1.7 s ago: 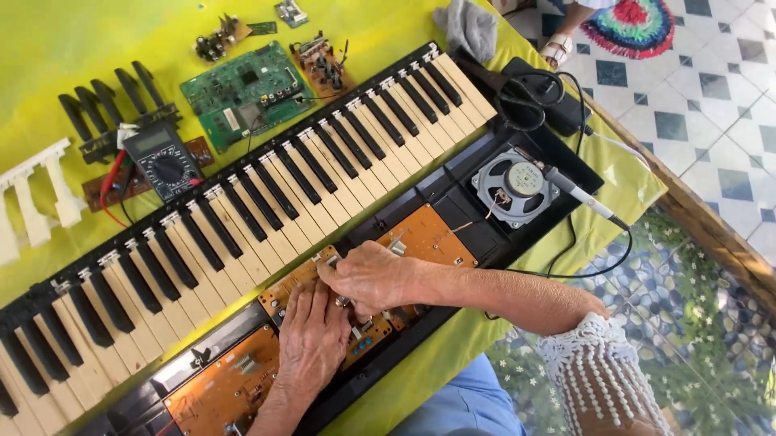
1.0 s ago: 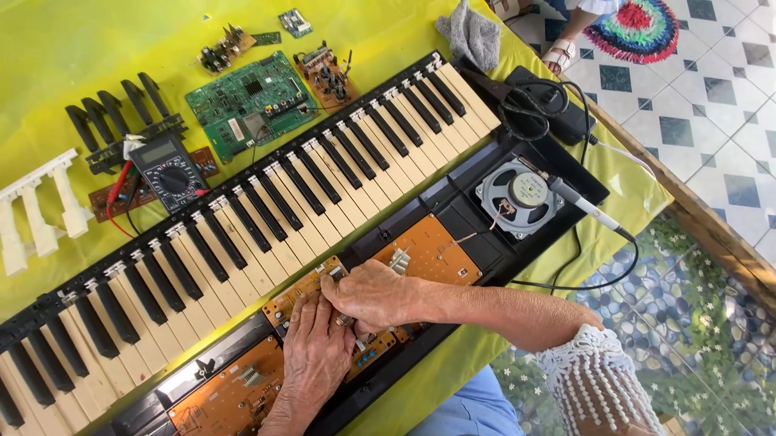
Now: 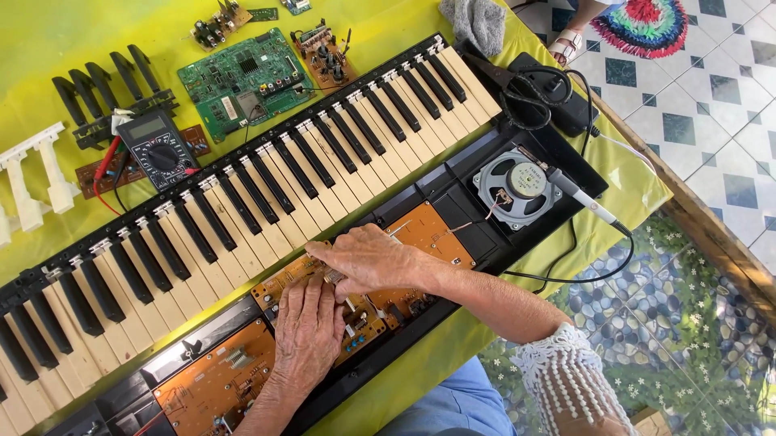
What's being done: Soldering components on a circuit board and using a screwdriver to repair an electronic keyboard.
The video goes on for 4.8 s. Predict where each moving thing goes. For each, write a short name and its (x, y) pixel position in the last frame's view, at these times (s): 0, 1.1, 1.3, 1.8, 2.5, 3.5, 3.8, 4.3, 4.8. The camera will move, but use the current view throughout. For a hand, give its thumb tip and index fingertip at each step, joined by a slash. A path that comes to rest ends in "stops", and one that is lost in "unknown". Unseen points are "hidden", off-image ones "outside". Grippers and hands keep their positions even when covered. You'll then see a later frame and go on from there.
tester screwdriver with clear handle and brass cap: (332, 277) (317, 248) (300, 249) (291, 257) (272, 270) hidden hidden hidden hidden
right hand: (339, 294)/(310, 245) (283, 249)/(299, 269) (262, 253)/(276, 263) (251, 264)/(271, 269) (244, 236)/(262, 287) (248, 262)/(233, 271) (278, 230)/(256, 244) (294, 213)/(283, 221) (289, 216)/(280, 224)

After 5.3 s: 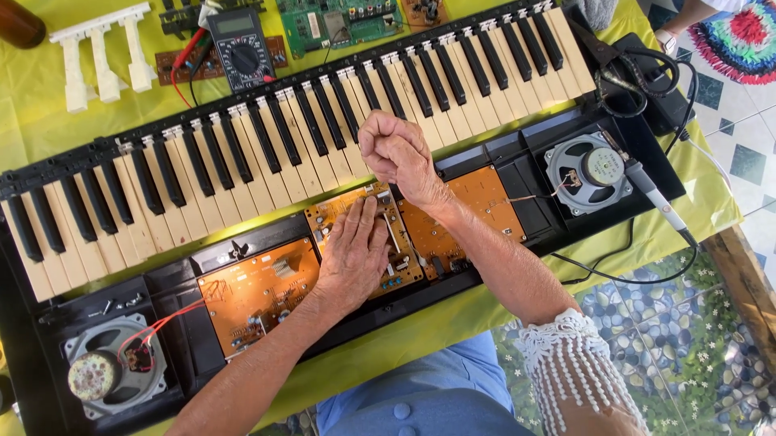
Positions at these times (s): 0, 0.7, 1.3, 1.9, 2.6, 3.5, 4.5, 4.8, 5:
tester screwdriver with clear handle and brass cap: hidden hidden hidden hidden (433, 174) (456, 240) (372, 214) (314, 213) (264, 217)
left hand: (390, 246)/(380, 222) (383, 245)/(369, 201) (381, 245)/(367, 201) (385, 241)/(377, 198) (387, 243)/(375, 203) (425, 267)/(428, 259) (360, 232)/(364, 225) (318, 232)/(324, 226) (272, 234)/(281, 228)
right hand: (374, 144)/(363, 153) (373, 149)/(361, 160) (384, 138)/(368, 148) (383, 144)/(365, 156) (450, 105)/(434, 114) (422, 260)/(418, 237) (502, 176)/(495, 170) (498, 174)/(489, 169) (501, 174)/(488, 169)

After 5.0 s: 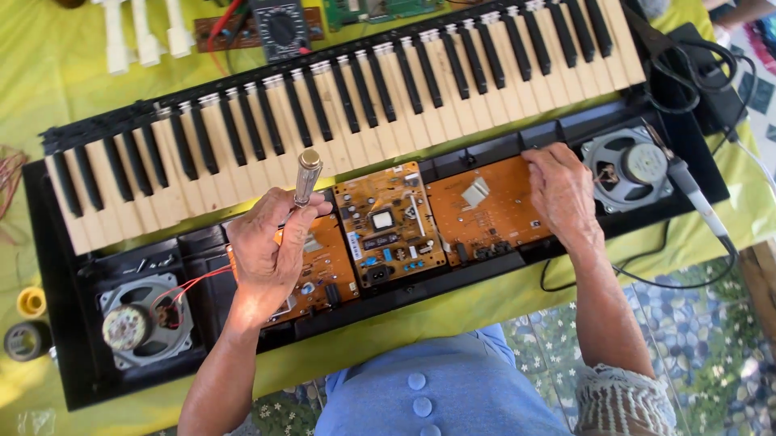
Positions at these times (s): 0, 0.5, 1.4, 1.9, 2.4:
tester screwdriver with clear handle and brass cap: (303, 188) (288, 215) (559, 206) (599, 213) (524, 219)
left hand: (309, 206)/(318, 201) (300, 228)/(312, 219) (450, 253)/(449, 243) (452, 266)/(447, 254) (457, 265)/(461, 253)
right hand: (535, 165)/(523, 159) (537, 167)/(526, 161) (540, 203)/(548, 194) (575, 209)/(582, 205) (507, 228)/(510, 220)

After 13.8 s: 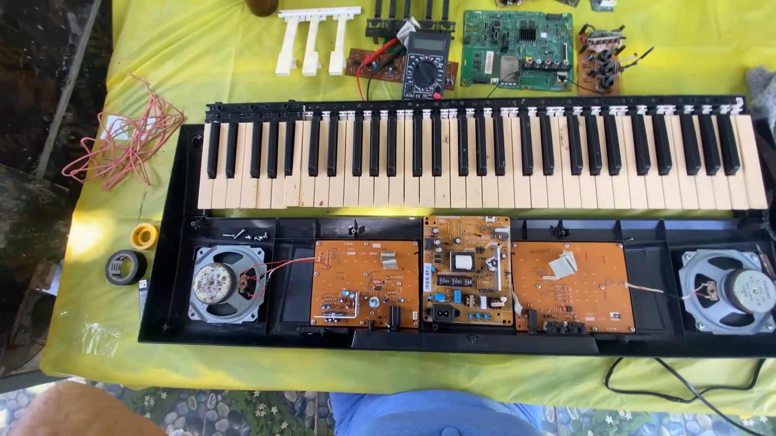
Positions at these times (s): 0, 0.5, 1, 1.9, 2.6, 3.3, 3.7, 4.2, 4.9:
tester screwdriver with clear handle and brass cap: hidden hidden hidden (600, 168) (542, 186) (532, 185) (527, 183) (531, 185) (539, 197)

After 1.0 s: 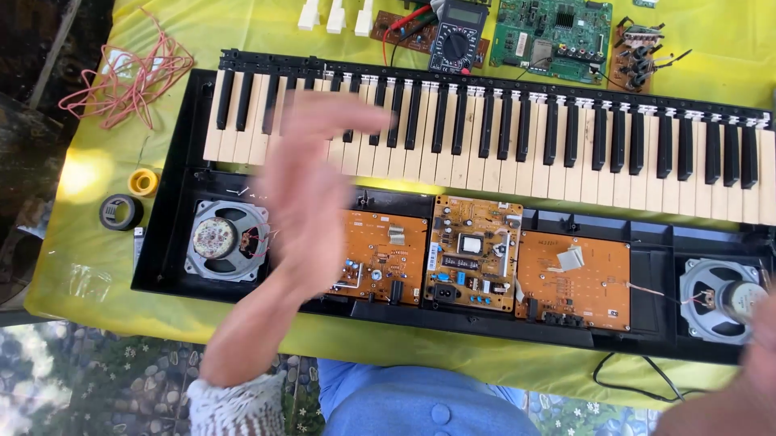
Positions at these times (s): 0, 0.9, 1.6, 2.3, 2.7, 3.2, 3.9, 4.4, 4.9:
tester screwdriver with clear handle and brass cap: hidden (627, 179) (562, 190) (553, 187) (548, 185) (553, 188) (560, 201) (632, 213) (697, 249)
left hand: (347, 171)/(374, 129) (492, 234)/(482, 229) (493, 237)/(500, 221) (502, 258)/(512, 226) (500, 258)/(517, 225) (499, 258)/(517, 224) (493, 255)/(519, 224) stops
right hand: outside (644, 158)/(625, 159) (551, 177)/(556, 176) (539, 180)/(546, 177) (535, 179)/(540, 178) (536, 184)/(540, 182) (545, 206)/(547, 197) (619, 211)/(624, 204) (691, 239)/(701, 235)

